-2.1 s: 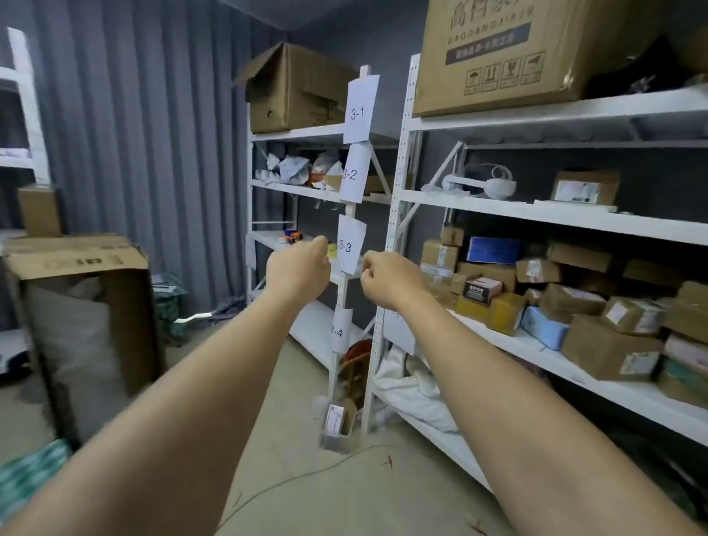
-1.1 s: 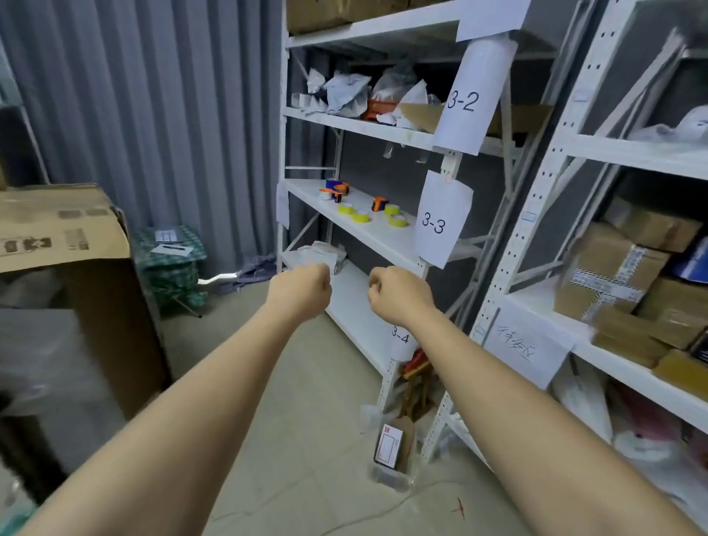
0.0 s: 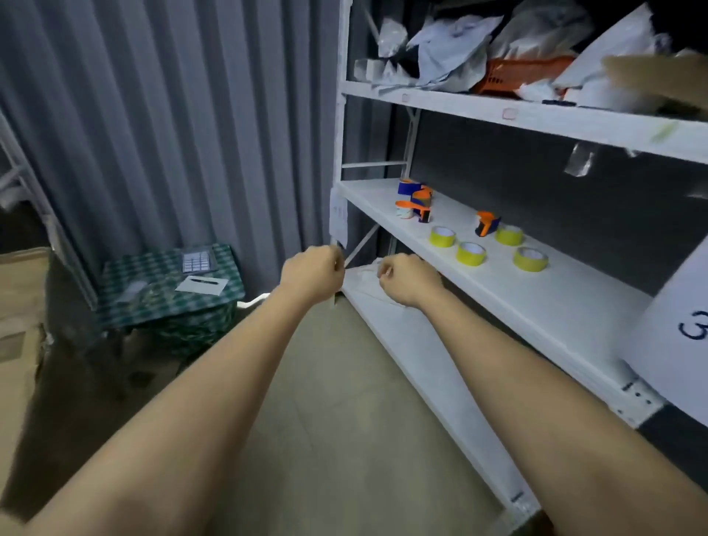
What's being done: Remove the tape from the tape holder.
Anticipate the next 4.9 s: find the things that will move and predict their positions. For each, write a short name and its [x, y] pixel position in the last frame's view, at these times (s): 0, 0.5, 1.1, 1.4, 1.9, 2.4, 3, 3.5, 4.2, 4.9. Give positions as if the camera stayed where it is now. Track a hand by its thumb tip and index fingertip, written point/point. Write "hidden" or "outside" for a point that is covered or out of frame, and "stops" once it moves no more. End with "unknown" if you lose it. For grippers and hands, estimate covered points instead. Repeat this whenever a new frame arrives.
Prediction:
orange and blue tape dispenser: [415, 210] [415, 210] [415, 210] [415, 210] [415, 210] [409, 208] [410, 186] [395, 177] [385, 170] [366, 156]
white printed tape roll: [404, 211] [404, 211] [404, 211] [404, 211] [401, 211] [399, 212] [403, 184] [395, 167] [391, 161] [367, 155]
left hand: [333, 262]/[336, 266] [305, 231]/[308, 237] [319, 192]/[314, 201] [328, 179]/[324, 189] [360, 191]/[363, 192] [389, 197]/[393, 196] [401, 183]/[410, 173] [394, 163]/[399, 164] [374, 158]/[373, 161] [363, 149]/[368, 150]
right hand: [389, 274]/[379, 278] [344, 235]/[340, 240] [347, 206]/[345, 210] [340, 197]/[339, 199] [380, 198]/[379, 197] [394, 207]/[417, 198] [395, 186]/[407, 185] [392, 168]/[404, 162] [385, 162]/[400, 168] [361, 157]/[363, 153]

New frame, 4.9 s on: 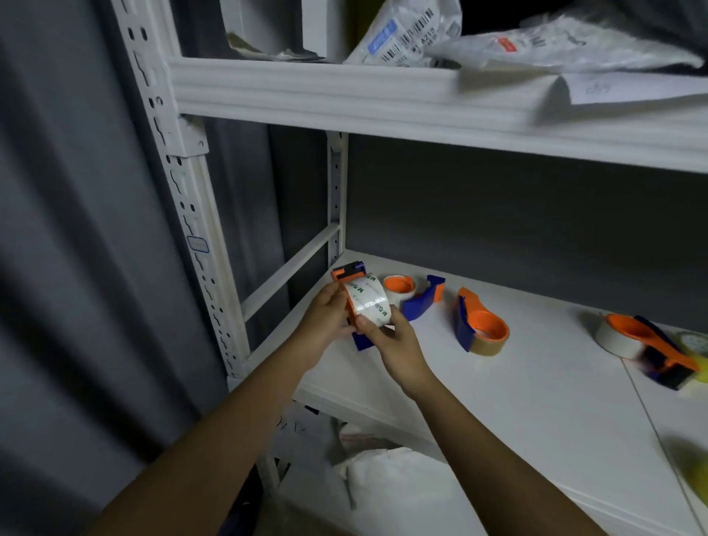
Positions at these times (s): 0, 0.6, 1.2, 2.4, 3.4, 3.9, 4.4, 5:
orange and blue tape dispenser: [355, 298] [363, 303] [370, 300] [359, 327] [355, 338] [299, 325] [254, 364] [270, 367]
white printed tape roll: [368, 301] [341, 307] [344, 290] [348, 311] [352, 306] [362, 316] [300, 327] [291, 332]
left hand: [347, 287]/[355, 280] [318, 278]/[322, 257] [350, 286]/[339, 266] [333, 291]/[336, 271] [329, 277]/[352, 287] [303, 281]/[299, 312] [248, 348]/[231, 379] [255, 337]/[240, 366]
right hand: [358, 318]/[359, 302] [366, 296]/[355, 297] [371, 290]/[357, 294] [364, 308]/[344, 289] [350, 285]/[354, 275] [346, 313]/[363, 276] [282, 344]/[298, 306] [285, 363]/[277, 309]

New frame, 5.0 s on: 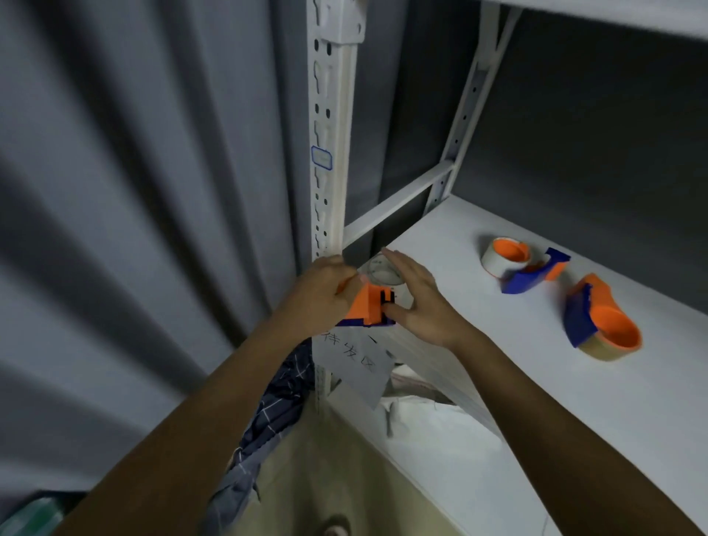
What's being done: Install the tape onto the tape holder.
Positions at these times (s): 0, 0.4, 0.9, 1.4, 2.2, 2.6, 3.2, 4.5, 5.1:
orange and blue tape dispenser: [366, 306] [448, 356] [655, 497] outside outside outside outside outside outside
left hand: [362, 273]/[343, 300] [461, 307]/[448, 340] [659, 455]/[657, 448] outside outside outside outside outside outside
right hand: [381, 306]/[385, 249] [448, 392]/[448, 324] [678, 475]/[664, 474] outside outside outside outside outside outside

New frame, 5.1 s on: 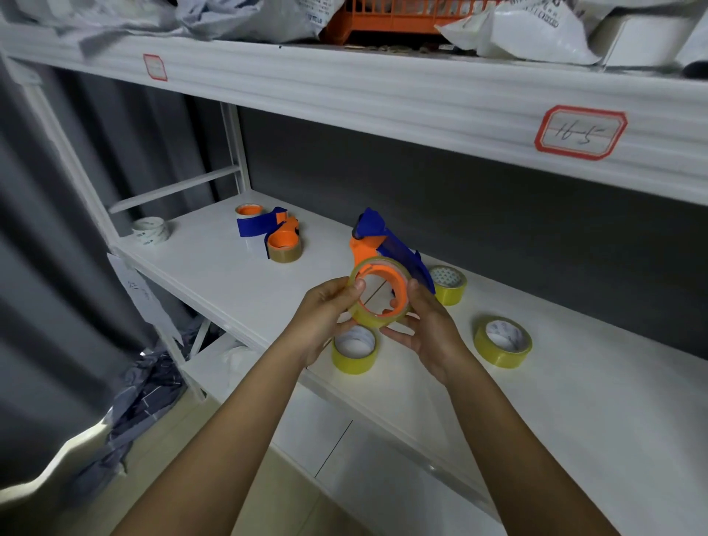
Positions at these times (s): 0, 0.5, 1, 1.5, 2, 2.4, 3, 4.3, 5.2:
orange and blue tape dispenser: [382, 265] [375, 255] [386, 262] [387, 287] [381, 273] [374, 279] [376, 268] [378, 254] [368, 255]
yellow tape roll: [378, 292] [373, 294] [371, 302] [367, 324] [360, 313] [356, 318] [360, 307] [361, 292] [351, 292]
left hand: [363, 279]/[370, 281] [380, 288]/[378, 283] [363, 290]/[384, 288] [370, 304]/[382, 302] [348, 295]/[367, 298] [347, 296]/[369, 297] [349, 291]/[370, 291] [358, 270]/[381, 274] [351, 273]/[369, 274]
right hand: [409, 279]/[396, 276] [374, 306]/[395, 262] [357, 332]/[391, 265] [376, 303]/[372, 295] [360, 325]/[376, 283] [363, 305]/[372, 287] [354, 325]/[372, 276] [364, 278]/[373, 265] [342, 303]/[364, 258]

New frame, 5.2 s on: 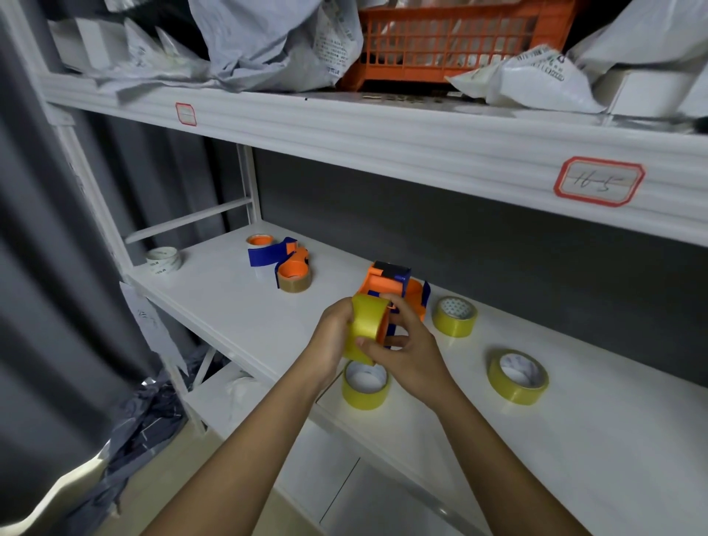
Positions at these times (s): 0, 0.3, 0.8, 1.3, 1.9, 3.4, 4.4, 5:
orange and blue tape dispenser: [384, 290] [382, 290] [385, 287] [392, 301] [455, 384] [450, 405] [442, 395] [444, 396]
yellow tape roll: [367, 327] [366, 331] [365, 330] [371, 344] [429, 396] [442, 435] [428, 430] [424, 426]
left hand: [367, 307]/[385, 309] [364, 309]/[384, 312] [361, 308]/[380, 310] [356, 292]/[397, 316] [437, 423]/[428, 383] [449, 455]/[435, 410] [440, 453]/[425, 408] [435, 448]/[420, 406]
right hand: [357, 337]/[379, 291] [357, 338]/[381, 295] [357, 341]/[385, 293] [369, 354]/[390, 308] [420, 404]/[436, 378] [438, 423]/[445, 420] [435, 408]/[434, 414] [428, 409]/[429, 410]

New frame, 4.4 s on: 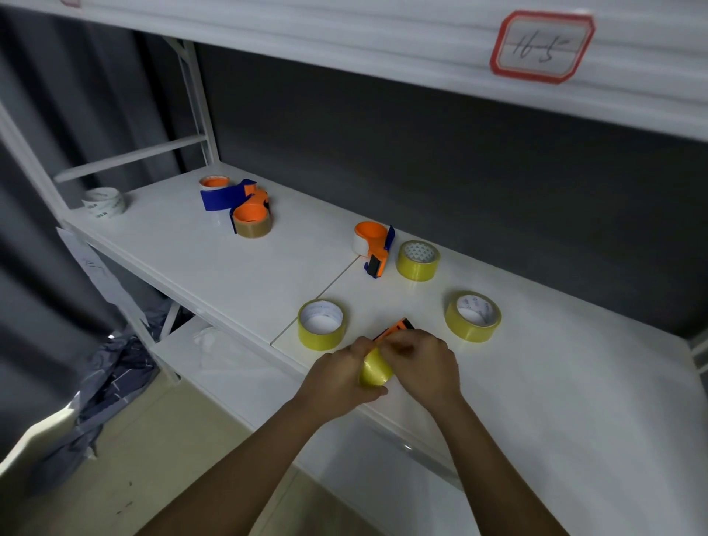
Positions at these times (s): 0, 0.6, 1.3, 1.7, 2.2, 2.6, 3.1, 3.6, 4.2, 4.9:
orange and blue tape dispenser: [393, 333] [395, 333] [387, 345] [390, 344] [386, 346] [385, 347] [386, 347] [396, 336] stops
yellow tape roll: [377, 366] [373, 361] [379, 368] [379, 365] [376, 368] [377, 369] [379, 368] [371, 363] [367, 359] [365, 355]
left hand: [388, 386]/[376, 346] [383, 381]/[371, 344] [384, 392]/[377, 348] [383, 391]/[378, 350] [381, 393]/[376, 352] [381, 394]/[375, 352] [381, 394]/[374, 352] [378, 387]/[369, 350] [374, 382]/[363, 347] [372, 379]/[361, 345]
right hand: [384, 344]/[384, 351] [377, 345]/[378, 347] [381, 350]/[384, 345] [386, 350]/[387, 346] [375, 348]/[385, 348] [379, 345]/[386, 346] [391, 346]/[388, 344] [390, 359]/[381, 343] [373, 353]/[374, 345] [376, 358]/[373, 340]

